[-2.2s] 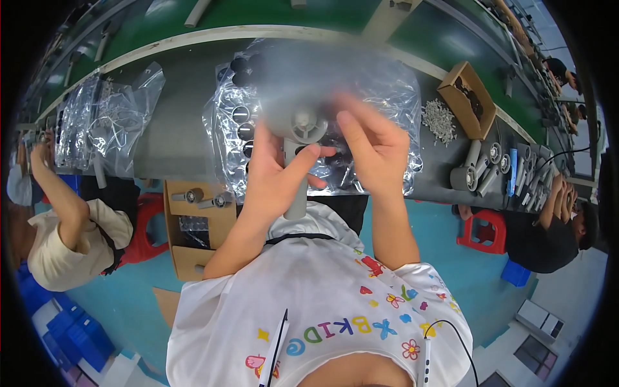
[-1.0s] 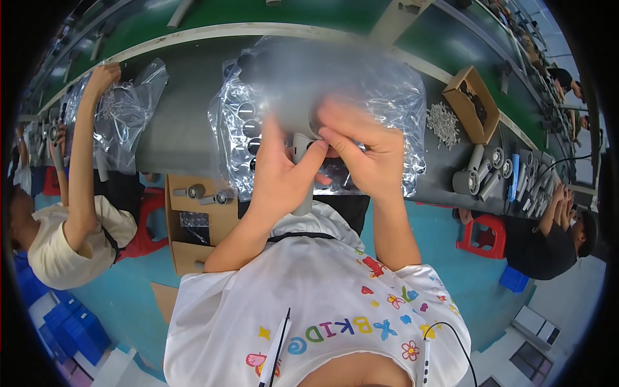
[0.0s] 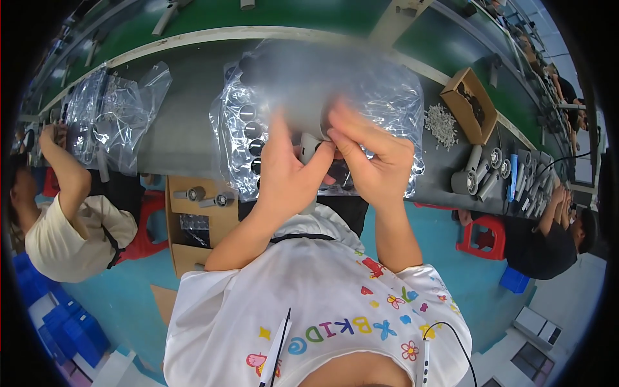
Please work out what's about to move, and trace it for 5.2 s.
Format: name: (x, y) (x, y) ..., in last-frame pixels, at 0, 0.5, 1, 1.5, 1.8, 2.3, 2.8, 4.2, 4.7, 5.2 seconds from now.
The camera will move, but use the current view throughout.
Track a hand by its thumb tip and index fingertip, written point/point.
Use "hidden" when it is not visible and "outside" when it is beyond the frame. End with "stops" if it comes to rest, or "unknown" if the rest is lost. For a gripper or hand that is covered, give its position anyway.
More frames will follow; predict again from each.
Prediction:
grey handheld fan: (309, 145) (314, 145) (312, 153) (322, 168) (320, 167) (328, 179) (316, 174) (299, 131) outside outside
round black cap: (328, 120) (333, 119) (332, 121) (339, 132) (337, 135) (334, 140) (330, 145) (318, 95) outside outside
left hand: (333, 139)/(311, 109) (338, 136)/(316, 107) (331, 134)/(319, 107) (334, 128)/(324, 107) (315, 116)/(329, 114) (323, 127)/(331, 120) (304, 113)/(326, 122) (305, 90)/(324, 89) outside outside
right hand: (337, 134)/(335, 117) (341, 136)/(339, 117) (346, 134)/(351, 107) (341, 135)/(352, 110) (371, 111)/(378, 113) (364, 133)/(361, 176) (549, 175)/(509, 202) (461, 150)/(452, 173) (442, 159)/(438, 180) (434, 158)/(433, 180)

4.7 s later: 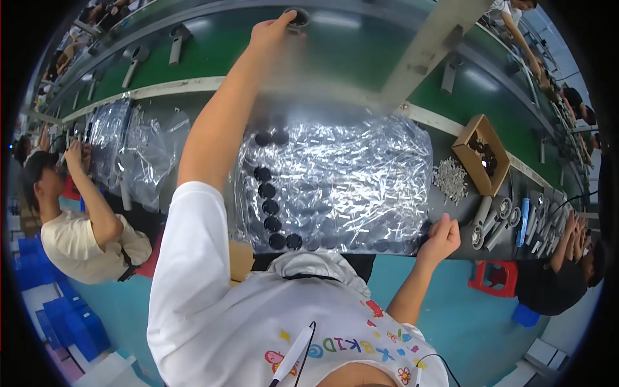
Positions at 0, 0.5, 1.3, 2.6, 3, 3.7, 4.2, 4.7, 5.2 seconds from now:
grey handheld fan: (295, 31) (252, 34) stops
grey handheld fan: (177, 44) (177, 44) (170, 45) (308, 239) (313, 215) (308, 222) (290, 220) (242, 222) (245, 220)
round black cap: (297, 17) (251, 20) (251, 20) (251, 20) (251, 20) hidden hidden hidden hidden
left hand: (294, 14)/(295, 23) (236, 18)/(229, 26) (167, 44)/(171, 43) (317, 240)/(331, 218) (324, 215)/(332, 204) (324, 225)/(320, 198) (304, 222)/(305, 202) (246, 216)/(251, 191) (251, 216)/(252, 195)
right hand: (448, 214)/(442, 235) (440, 213)/(437, 234) (437, 210)/(435, 231) (445, 191)/(447, 193) (457, 186)/(459, 182) (328, 213)/(324, 205) (317, 222)/(295, 207) (261, 178)/(267, 171) (328, 136)/(300, 149)

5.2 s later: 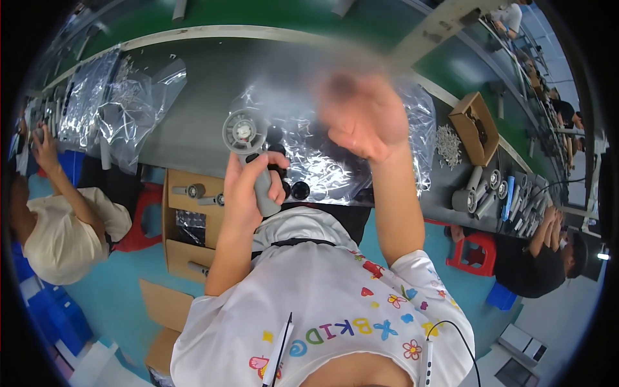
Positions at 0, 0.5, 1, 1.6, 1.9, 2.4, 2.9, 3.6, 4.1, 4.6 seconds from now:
grey handheld fan: (254, 160) (304, 153) (326, 148) (321, 144) (320, 144) (315, 144) (316, 146) (324, 163) (329, 176) (324, 178)
round black cap: (340, 88) (354, 102) (346, 104) (337, 106) (333, 108) (326, 117) (334, 129) (345, 147) (349, 163) (341, 150)
left hand: (260, 156)/(260, 135) (311, 148)/(306, 122) (337, 140)/(328, 110) (335, 137)/(323, 106) (333, 139)/(319, 110) (331, 138)/(316, 117) (333, 141)/(314, 110) (344, 157)/(331, 129) (347, 161)/(337, 132) (331, 145)/(335, 131)
right hand: (363, 72)/(339, 77) (367, 106)/(355, 83) (356, 114)/(354, 92) (349, 116)/(347, 93) (347, 120)/(344, 99) (335, 129)/(329, 113) (345, 135)/(330, 115) (354, 142)/(346, 110) (353, 153)/(348, 116) (348, 169)/(350, 117)

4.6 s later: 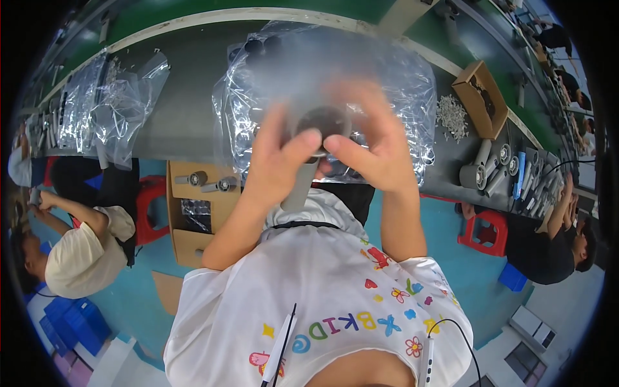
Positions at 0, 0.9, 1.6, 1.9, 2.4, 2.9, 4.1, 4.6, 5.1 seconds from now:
grey handheld fan: (309, 158) (316, 142) (301, 123) (281, 30) outside outside stops
grey handheld fan: hidden hidden hidden hidden outside outside (314, 126) (322, 132) (310, 124)
round black cap: (322, 126) (336, 111) (327, 84) (330, 7) outside hidden outside hidden hidden
left hand: (309, 121)/(317, 106) (301, 97)/(322, 108) (312, 73)/(317, 77) outside outside outside (312, 126)/(295, 88) (338, 137)/(307, 85) (324, 127)/(290, 80)
right hand: (329, 145)/(330, 89) (528, 287)/(481, 244) (485, 152)/(468, 173) (466, 158)/(457, 176) (447, 144)/(445, 156) (444, 143)/(457, 136) (435, 124)/(440, 116) (360, 121)/(353, 103) (343, 112)/(334, 98)

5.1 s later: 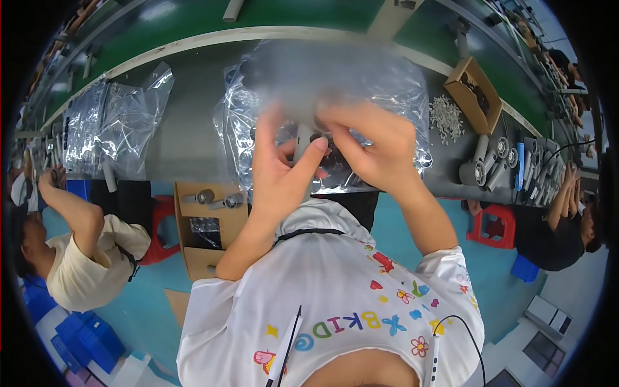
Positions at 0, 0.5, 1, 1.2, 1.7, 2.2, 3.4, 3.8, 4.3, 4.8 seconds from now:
grey handheld fan: (308, 138) (285, 135) (260, 138) (261, 138) (261, 147) (309, 135) stops
round black cap: hidden hidden hidden hidden hidden (338, 89) (332, 97) (323, 97) (321, 99) (321, 103)
left hand: (321, 141)/(285, 98) (296, 141)/(265, 105) (257, 133)/(245, 115) (260, 133)/(245, 115) (262, 140)/(248, 120) (317, 128)/(291, 99) (329, 129)/(283, 90) (326, 128)/(288, 92) (325, 129)/(293, 94) (324, 125)/(301, 97)
right hand: (337, 125)/(327, 113) (317, 155)/(275, 134) (279, 78)/(283, 76) (276, 77)/(280, 72) (340, 53)/(315, 61) (350, 92)/(342, 72) (337, 99)/(338, 85) (332, 112)/(329, 98) (335, 114)/(330, 100) (346, 122)/(335, 108)

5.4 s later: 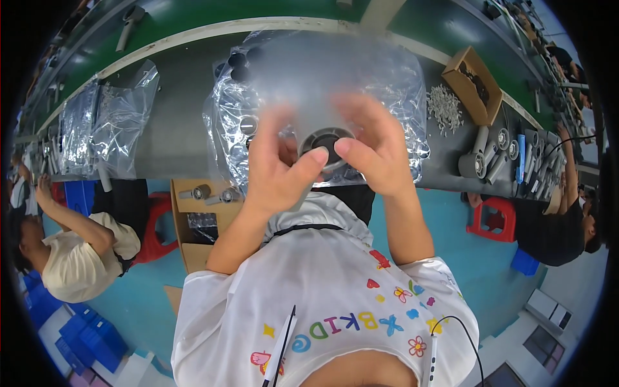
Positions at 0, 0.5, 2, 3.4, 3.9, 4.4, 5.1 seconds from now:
grey handheld fan: (312, 164) (309, 153) outside outside stops
grey handheld fan: hidden hidden outside (284, 98) (294, 134) (277, 136) (246, 128)
round black cap: (326, 148) (318, 119) outside outside hidden hidden hidden
left hand: (320, 145)/(299, 104) (289, 98)/(320, 104) outside (300, 114)/(283, 57) (312, 148)/(266, 81) (301, 144)/(251, 86) (258, 132)/(235, 100)
right hand: (335, 142)/(331, 104) (459, 143)/(461, 163) (441, 133)/(444, 131) (401, 103)/(418, 81) (323, 116)/(320, 100) (310, 143)/(277, 120) (264, 55)/(266, 50)

